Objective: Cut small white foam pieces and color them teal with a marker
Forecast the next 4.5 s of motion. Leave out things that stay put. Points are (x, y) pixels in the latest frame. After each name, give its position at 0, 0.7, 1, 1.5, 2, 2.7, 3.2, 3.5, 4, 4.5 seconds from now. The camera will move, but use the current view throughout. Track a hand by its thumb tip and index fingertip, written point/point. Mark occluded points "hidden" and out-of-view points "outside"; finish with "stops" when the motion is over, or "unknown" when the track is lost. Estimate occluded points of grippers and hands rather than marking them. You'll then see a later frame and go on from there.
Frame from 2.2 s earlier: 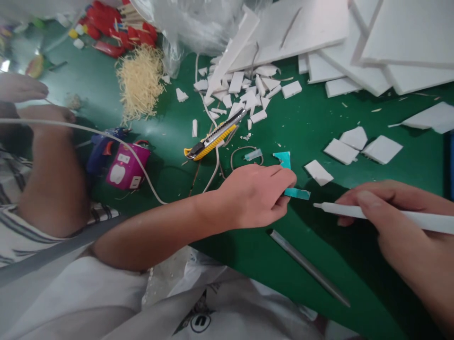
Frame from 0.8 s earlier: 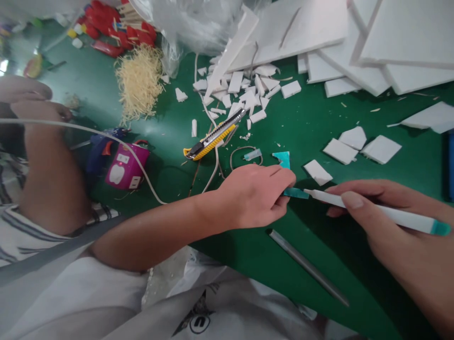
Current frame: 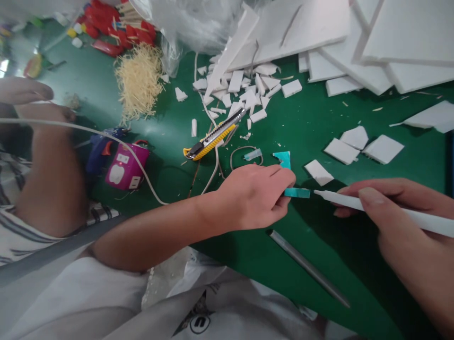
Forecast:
white marker with teal end: (394, 214) (395, 217) (394, 215) (394, 214) (397, 214) (406, 210) (402, 201) (362, 184) (369, 198) (389, 211)
narrow teal foam strip: (297, 193) (297, 193) (297, 193) (297, 192) (296, 192) (296, 192) (296, 191) (294, 192) (288, 178) (292, 171)
rectangular foam piece: (319, 173) (319, 173) (319, 173) (319, 173) (319, 173) (319, 173) (319, 173) (319, 173) (325, 187) (310, 197)
left hand: (280, 193)/(281, 192) (280, 193)/(281, 192) (280, 194)/(282, 192) (279, 194)/(281, 191) (279, 194)/(280, 192) (281, 193)/(283, 188) (283, 191)/(281, 189) (281, 193)/(278, 190) (275, 181)/(272, 178) (301, 202)/(298, 182)
right hand: (355, 190)/(342, 195) (358, 195)/(346, 204) (358, 194)/(346, 200) (357, 193)/(345, 197) (361, 192)/(350, 197) (368, 186)/(356, 192) (346, 186)/(347, 172) (328, 184)/(330, 165) (338, 198)/(329, 186) (351, 206)/(336, 183)

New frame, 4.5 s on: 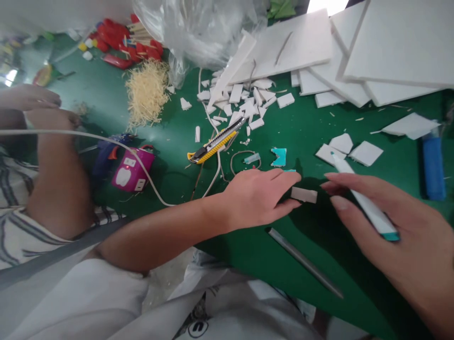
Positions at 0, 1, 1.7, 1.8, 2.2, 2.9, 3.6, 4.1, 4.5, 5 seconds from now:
white marker with teal end: (365, 201) (378, 207) (366, 204) (366, 205) (370, 213) (369, 210) (369, 210) (369, 214) (369, 208) (370, 215)
rectangular foam piece: (304, 195) (295, 189) stops
left hand: (296, 198)/(293, 182) (284, 191)/(279, 185) (281, 190)/(275, 186) (280, 191)/(275, 186) (280, 191)/(275, 186) (280, 192)/(276, 187) stops
right hand: (337, 200)/(324, 181) (328, 186)/(333, 191) (332, 185)/(331, 194) (331, 188)/(330, 199) (330, 192)/(330, 205) (334, 192)/(332, 199) (339, 195)/(336, 205) (331, 193)/(330, 204) (340, 197)/(342, 209) (332, 194)/(332, 207)

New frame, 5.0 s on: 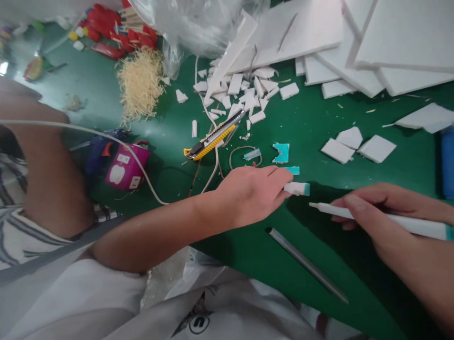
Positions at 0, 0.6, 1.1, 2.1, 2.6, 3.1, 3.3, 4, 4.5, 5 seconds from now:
white marker with teal end: (386, 220) (384, 218) (379, 214) (377, 220) (372, 210) (374, 221) (367, 209) (371, 218) (364, 208) (366, 214)
right hand: (341, 195)/(340, 209) (338, 195)/(338, 208) (341, 192)/(338, 197) (333, 197)/(332, 207) (337, 194)/(333, 204) (333, 195)/(330, 208) (331, 193)/(329, 199) (334, 191)/(329, 207) (328, 193)/(327, 196) (329, 194)/(326, 201)

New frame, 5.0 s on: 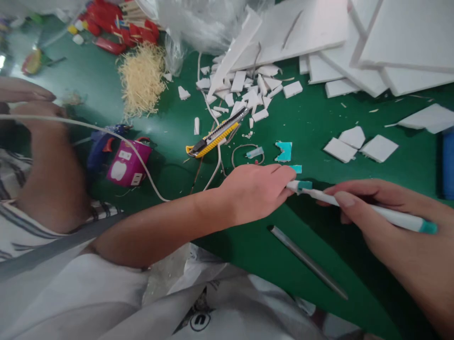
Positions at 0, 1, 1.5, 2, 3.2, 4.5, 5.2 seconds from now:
white marker with teal end: (370, 212) (368, 208) (379, 214) (391, 208) (399, 206) (416, 201) (397, 211)
rectangular foam piece: (299, 187) (300, 188) (300, 188) (290, 188) (299, 195) (301, 198) (301, 191)
left hand: (288, 189)/(281, 184) (288, 190)/(283, 184) (285, 189)/(284, 183) (299, 205)/(275, 180) (278, 193)/(302, 177) (281, 197)/(312, 185) (290, 192)/(287, 182)
right hand: (332, 192)/(329, 199) (337, 191)/(333, 196) (340, 189)/(333, 199) (352, 186)/(345, 191) (366, 193)/(360, 190) (395, 182)/(383, 186) (361, 187)/(353, 193)

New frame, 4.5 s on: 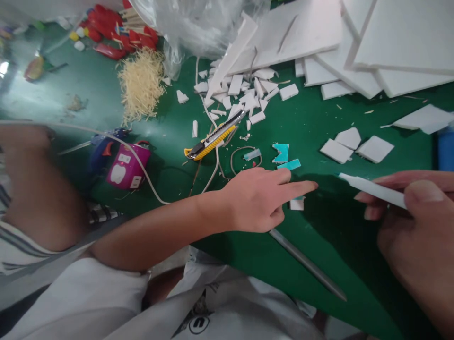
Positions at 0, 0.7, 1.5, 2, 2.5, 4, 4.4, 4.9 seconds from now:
white marker with teal end: (408, 202) (388, 212) (374, 211) (375, 219) (375, 214) (381, 221) (380, 212) (382, 215)
left hand: (277, 198)/(308, 187) (286, 194)/(283, 184) stops
right hand: (387, 183)/(376, 188) (354, 189)/(347, 195) (336, 192)/(332, 200) (335, 194)/(331, 205) (337, 191)/(332, 202) (338, 193)/(332, 206) (339, 190)/(333, 200) (343, 189)/(336, 203)

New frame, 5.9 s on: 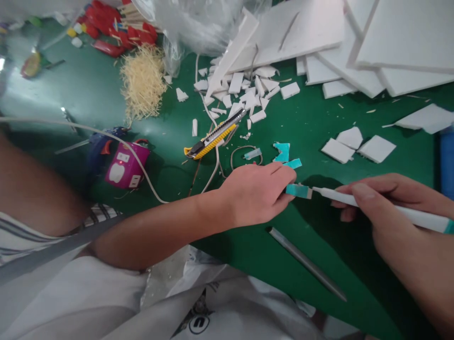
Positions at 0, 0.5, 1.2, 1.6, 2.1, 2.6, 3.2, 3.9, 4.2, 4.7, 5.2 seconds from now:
white marker with teal end: (388, 210) (392, 220) (389, 209) (392, 217) (391, 215) (391, 212) (392, 212) (387, 209) (387, 211) stops
right hand: (349, 188)/(343, 201) (349, 192)/(341, 205) (351, 189)/(344, 199) (354, 192)/(347, 206) (355, 191)/(346, 204) (353, 190)/(344, 201) (358, 191)/(348, 202) (349, 187)/(342, 198) (348, 189)/(341, 201) (354, 192)/(344, 201) (353, 195)/(348, 207)

